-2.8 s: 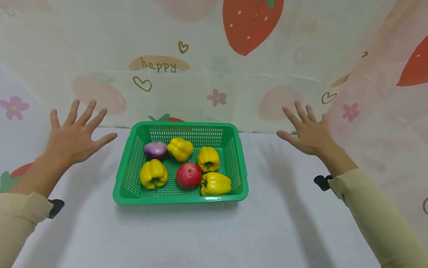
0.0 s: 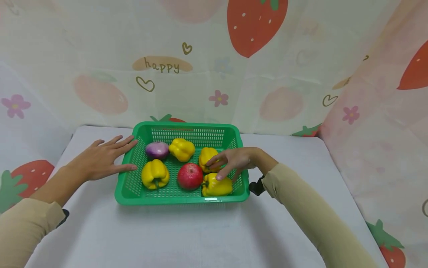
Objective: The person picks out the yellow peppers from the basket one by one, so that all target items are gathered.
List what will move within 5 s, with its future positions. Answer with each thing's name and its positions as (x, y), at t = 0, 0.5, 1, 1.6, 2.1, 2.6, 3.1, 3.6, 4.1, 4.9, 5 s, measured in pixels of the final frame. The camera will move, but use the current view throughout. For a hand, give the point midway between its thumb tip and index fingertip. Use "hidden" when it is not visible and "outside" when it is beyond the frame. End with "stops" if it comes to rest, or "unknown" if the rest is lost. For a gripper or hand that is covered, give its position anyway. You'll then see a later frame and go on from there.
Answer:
yellow bell pepper: (218, 185) (218, 185) (218, 185) (218, 185) (219, 167) (239, 134) (267, 130) (287, 140) (296, 147) (295, 151) (295, 151)
right hand: (209, 170) (207, 174) (206, 177) (207, 177) (212, 159) (236, 128) (263, 124) (283, 135) (291, 142) (290, 147) (290, 147)

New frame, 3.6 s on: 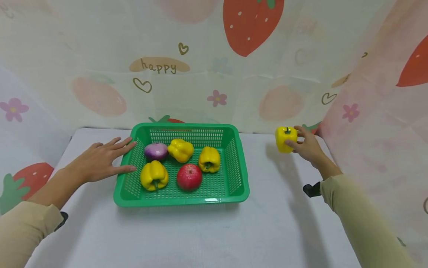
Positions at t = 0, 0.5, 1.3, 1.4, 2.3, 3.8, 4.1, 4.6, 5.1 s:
yellow bell pepper: (286, 139) (295, 146) (294, 150) stops
right hand: (282, 134) (290, 141) (290, 146) (290, 146) (291, 130) (210, 145) (206, 148) (204, 148) (203, 153)

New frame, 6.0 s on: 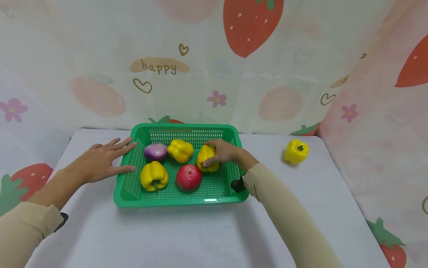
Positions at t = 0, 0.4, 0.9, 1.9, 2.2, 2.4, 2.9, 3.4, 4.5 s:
yellow bell pepper: (208, 158) (212, 144) (242, 123) (264, 146) (265, 152) stops
right hand: (202, 152) (207, 139) (238, 119) (259, 140) (259, 145) (259, 145) (260, 142) (253, 126) (201, 124)

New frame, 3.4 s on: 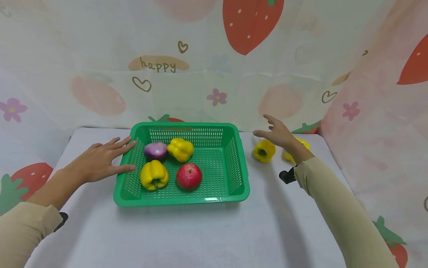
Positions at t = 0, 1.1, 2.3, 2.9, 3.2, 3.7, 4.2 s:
yellow bell pepper: (181, 150) (181, 150) (179, 151) (179, 151) (186, 150) (206, 142) (240, 139)
right hand: (253, 124) (201, 123) (177, 144) (179, 145) (184, 143) (203, 137) (236, 134)

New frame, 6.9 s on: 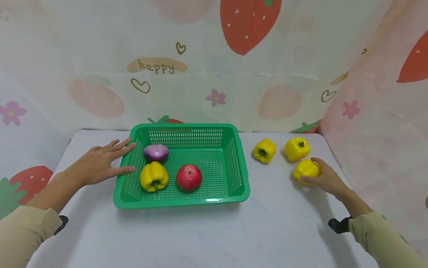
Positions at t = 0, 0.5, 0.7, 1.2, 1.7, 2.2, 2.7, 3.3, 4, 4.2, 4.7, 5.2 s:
right hand: (297, 165) (295, 164) (296, 162) (297, 136) (262, 117) (217, 124) (189, 140) (164, 158) (152, 168) (151, 168) (151, 168) (153, 172)

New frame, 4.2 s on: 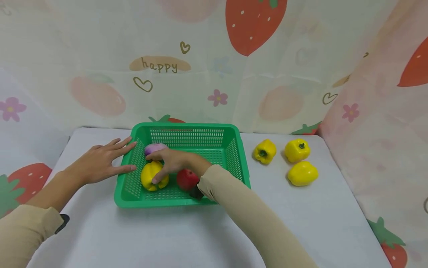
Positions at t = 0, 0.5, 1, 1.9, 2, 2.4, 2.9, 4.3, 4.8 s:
yellow bell pepper: (154, 176) (155, 176) (155, 179) (167, 165) (171, 162) (186, 152) (215, 146) (268, 168) (268, 172)
right hand: (152, 167) (152, 167) (154, 172) (167, 159) (171, 157) (186, 147) (215, 142) (266, 162) (265, 167)

